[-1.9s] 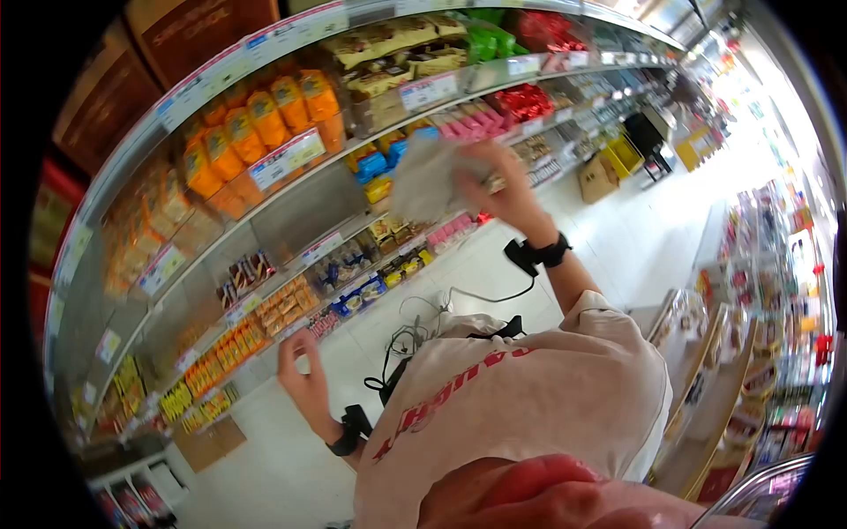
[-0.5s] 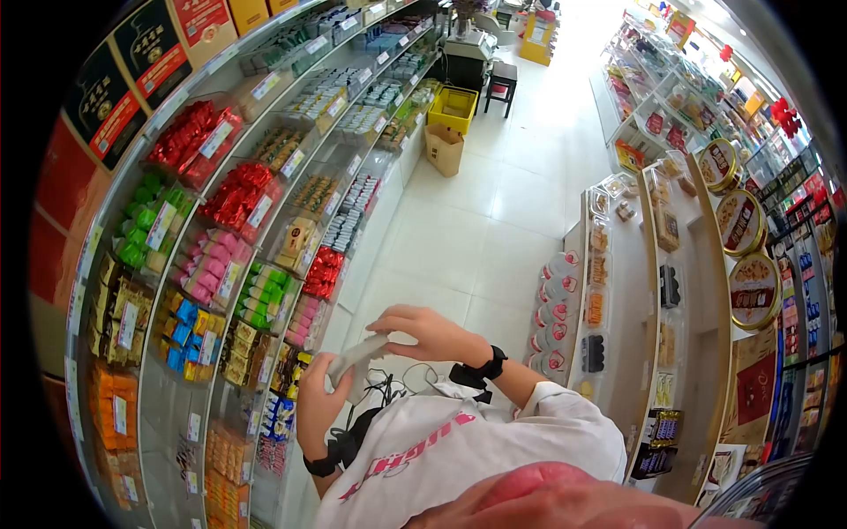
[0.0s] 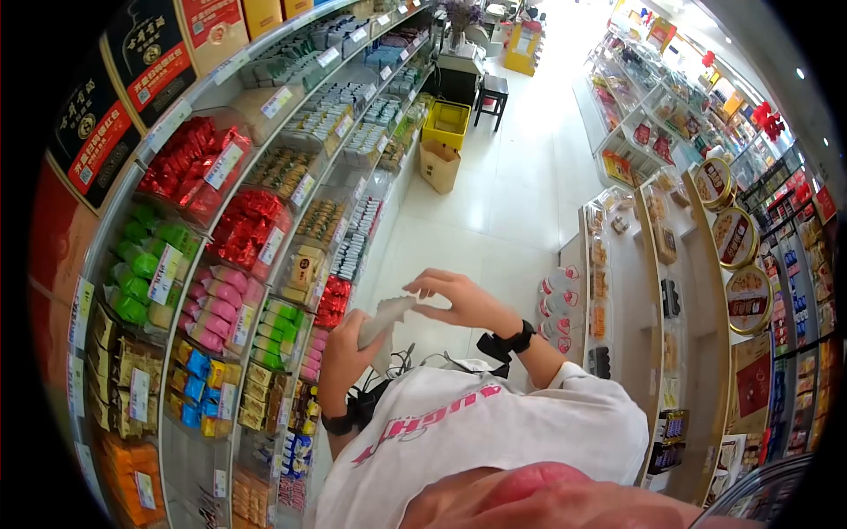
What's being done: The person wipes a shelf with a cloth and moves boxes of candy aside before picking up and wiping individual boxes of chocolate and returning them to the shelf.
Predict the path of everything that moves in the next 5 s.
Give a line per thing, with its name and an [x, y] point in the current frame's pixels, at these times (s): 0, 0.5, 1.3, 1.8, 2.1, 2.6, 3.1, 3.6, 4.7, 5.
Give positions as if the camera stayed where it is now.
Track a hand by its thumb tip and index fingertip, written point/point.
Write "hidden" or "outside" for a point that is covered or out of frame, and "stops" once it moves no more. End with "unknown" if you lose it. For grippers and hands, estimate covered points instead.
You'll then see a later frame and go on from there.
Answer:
light gray cloth: [384, 317] [317, 288] [350, 179] [358, 232] [402, 305] [423, 273] [433, 210] [437, 250] [454, 261] [459, 237]
left hand: [384, 334]/[369, 326] [305, 289]/[306, 294] [334, 187]/[328, 190] [338, 235]/[335, 250] [369, 299]/[372, 316] [396, 264]/[397, 280] [429, 215]/[427, 224] [435, 259]/[433, 269] [449, 263]/[439, 274] [457, 240]/[450, 251]
right hand: [420, 310]/[409, 291] [330, 263]/[317, 249] [351, 160]/[339, 156] [354, 219]/[336, 218] [396, 295]/[377, 292] [421, 265]/[400, 264] [431, 151]/[420, 146] [611, 61]/[598, 60] [648, 91]/[641, 102] [625, 81]/[622, 91]

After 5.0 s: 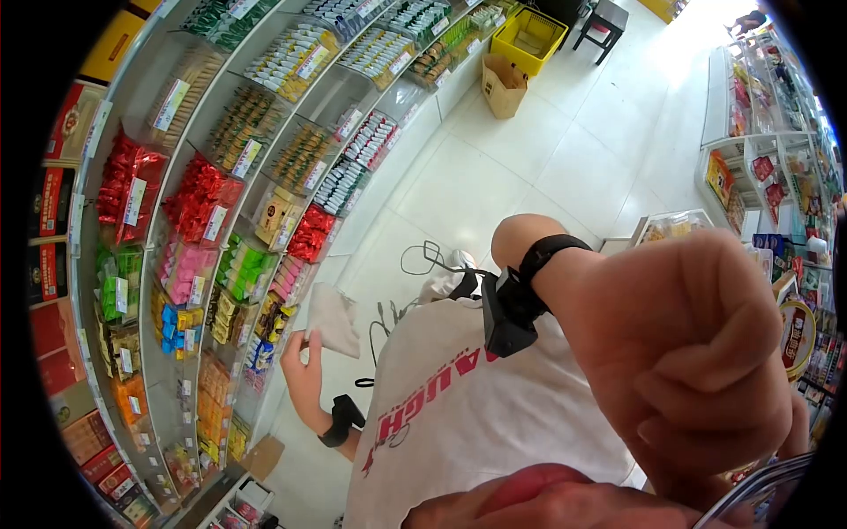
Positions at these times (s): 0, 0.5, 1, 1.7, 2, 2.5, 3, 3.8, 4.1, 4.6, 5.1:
light gray cloth: [332, 320] [362, 285] [379, 313] [335, 438] [335, 473] [301, 485] [278, 512] outside outside outside outside
left hand: [316, 334]/[310, 341] [344, 298]/[335, 307] [364, 298]/[350, 311] [350, 449]/[348, 451] [342, 484]/[345, 486] [298, 501]/[282, 503] [280, 518]/[282, 518] outside outside outside outside
right hand: [701, 485]/[679, 446] [738, 198]/[735, 199] [442, 197]/[437, 194] [367, 454]/[365, 437] [354, 465]/[351, 455] [297, 481]/[296, 480] [274, 509]/[273, 509] outside outside outside outside

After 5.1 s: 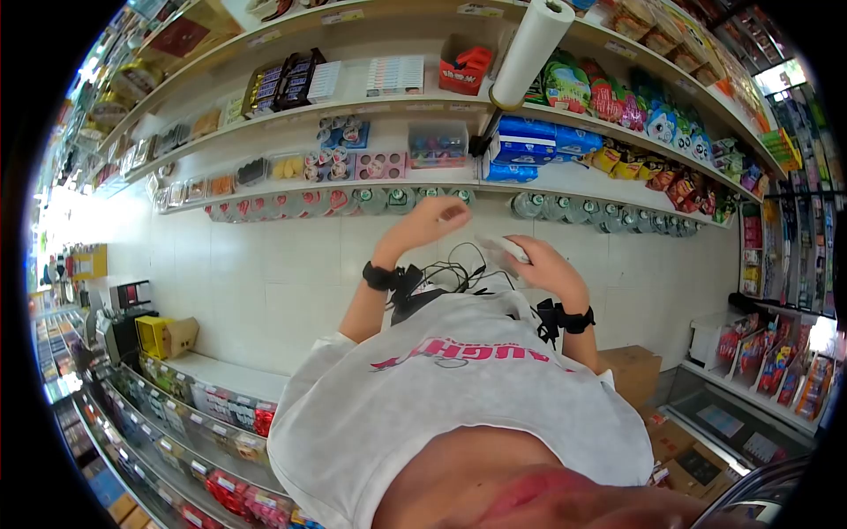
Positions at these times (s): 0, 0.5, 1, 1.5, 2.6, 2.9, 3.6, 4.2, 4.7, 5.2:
light gray cloth: [503, 253] [492, 146] [477, 122] [439, 120] [489, 31] [447, 30] [457, 47] [466, 44] stops
orange chocolate box with panda: [466, 63] [466, 63] [466, 63] [455, 66] [448, 38] [431, 45] [429, 38] [449, 41] [455, 39] [444, 28]
left hand: [467, 220]/[466, 214] [439, 99]/[437, 93] [446, 79]/[451, 67] [454, 76]/[446, 76] [432, 20]/[433, 26] [422, 23]/[429, 26] [409, 7]/[416, 12] [423, 7]/[430, 15] [427, 6]/[430, 15] [427, 6]/[428, 7]
right hand: [507, 257]/[504, 239] [504, 157]/[494, 139] [489, 131]/[478, 111] [444, 128]/[441, 114] [483, 36]/[493, 22] [447, 19]/[440, 18] [445, 30]/[436, 37] [464, 31]/[447, 36] [468, 29]/[449, 34] [457, 29]/[449, 35]

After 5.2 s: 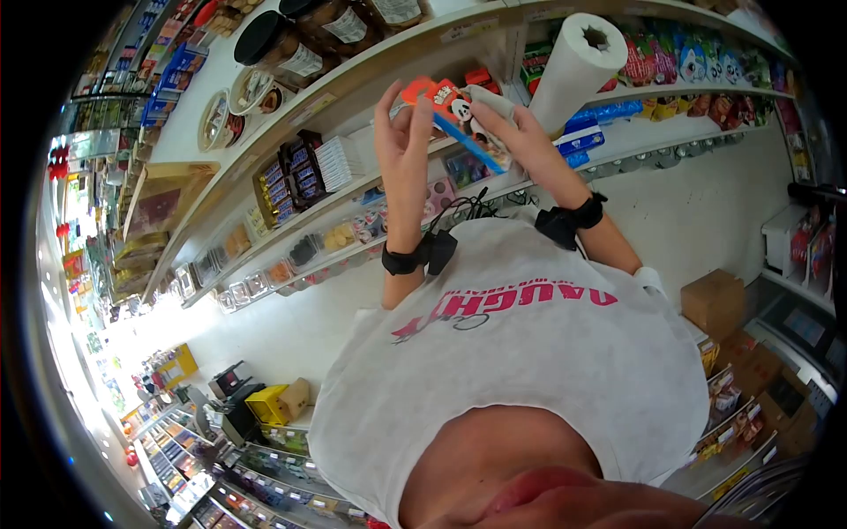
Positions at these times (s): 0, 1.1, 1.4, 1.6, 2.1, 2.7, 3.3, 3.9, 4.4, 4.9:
light gray cloth: [495, 112] [481, 90] [505, 92] [504, 105] [483, 133] [470, 143] [424, 142] [458, 126] [504, 120] [511, 115]
orange chocolate box with panda: [459, 122] [465, 112] [482, 118] [479, 113] [456, 129] [434, 134] [403, 140] [398, 125] stops
left hand: [422, 103]/[419, 91] [483, 123]/[445, 86] [485, 127]/[472, 109] [472, 123]/[456, 106] [459, 121]/[445, 114] [436, 135]/[419, 119] [404, 153]/[378, 140] [403, 123]/[388, 118] [476, 102]/[482, 83] [474, 89]/[470, 88]
right hand: [475, 111]/[463, 109] [497, 91]/[468, 90] [492, 93]/[489, 82] [488, 111]/[488, 92] [472, 153]/[467, 130] [451, 150]/[454, 148] [416, 163]/[419, 149] [454, 142]/[453, 127] [497, 134]/[496, 130] [502, 126]/[500, 120]

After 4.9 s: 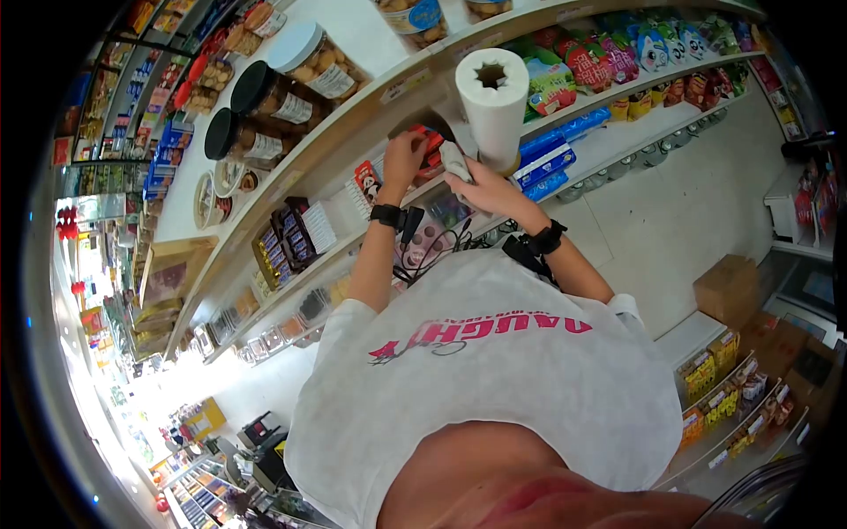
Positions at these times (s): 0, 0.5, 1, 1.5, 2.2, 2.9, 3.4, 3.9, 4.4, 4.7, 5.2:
light gray cloth: [455, 163] [433, 133] [395, 182] [408, 172] [416, 165] [413, 150] [422, 147] [402, 171] [397, 186] [396, 210] [407, 205]
orange chocolate box with blue cartoon character: [427, 151] [406, 159] [365, 188] [380, 172] [400, 180] [398, 176] [401, 173] [386, 190] [351, 186] [347, 190] [358, 192]
left hand: [426, 140]/[423, 139] [386, 143]/[383, 139] [326, 177]/[330, 172] [364, 173]/[351, 163] [366, 181]/[361, 171] [380, 190]/[370, 169] [379, 181]/[360, 159] [366, 176]/[376, 180] [343, 191]/[335, 185] [354, 194]/[333, 191] [362, 195]/[341, 187]
right hand: [446, 177]/[449, 169] [423, 147]/[429, 123] [381, 202]/[377, 185] [403, 200]/[393, 170] [395, 175]/[403, 172] [390, 153]/[395, 140] [401, 157]/[407, 145] [383, 175]/[387, 168] [376, 185]/[384, 184] [378, 193]/[373, 201] [386, 194]/[379, 197]

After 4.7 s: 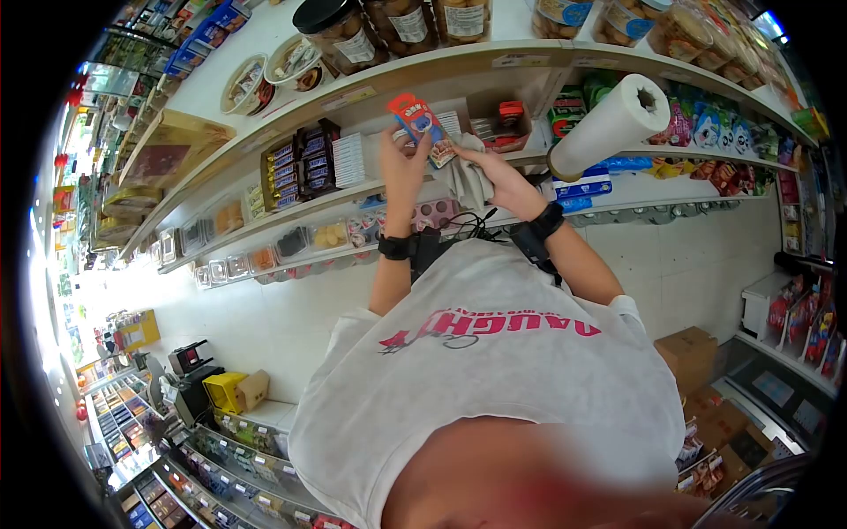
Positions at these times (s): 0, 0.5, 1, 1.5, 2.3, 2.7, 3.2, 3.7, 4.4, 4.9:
light gray cloth: [467, 169] [473, 170] [450, 164] [502, 155] [523, 139] [502, 129] [495, 151] [483, 134] [534, 127] [560, 137]
orange chocolate box with blue cartoon character: [500, 138] [500, 138] [500, 138] [500, 138] [493, 119] [489, 150] [457, 139] [463, 163] [512, 148] [531, 151]
left hand: [431, 136]/[405, 124] [429, 142]/[405, 126] [415, 138]/[398, 135] [488, 131]/[490, 123] [468, 96]/[466, 96] [476, 123]/[478, 122] [443, 129]/[440, 124] [457, 150]/[448, 142] [520, 155]/[504, 119] [534, 152]/[528, 131]
right hand: [458, 145]/[444, 152] [459, 150]/[447, 151] [440, 174]/[442, 168] [506, 170]/[505, 143] [513, 146]/[515, 140] [486, 130]/[489, 118] [478, 146]/[473, 143] [471, 129]/[467, 131] [546, 122]/[517, 117] [554, 124]/[545, 116]

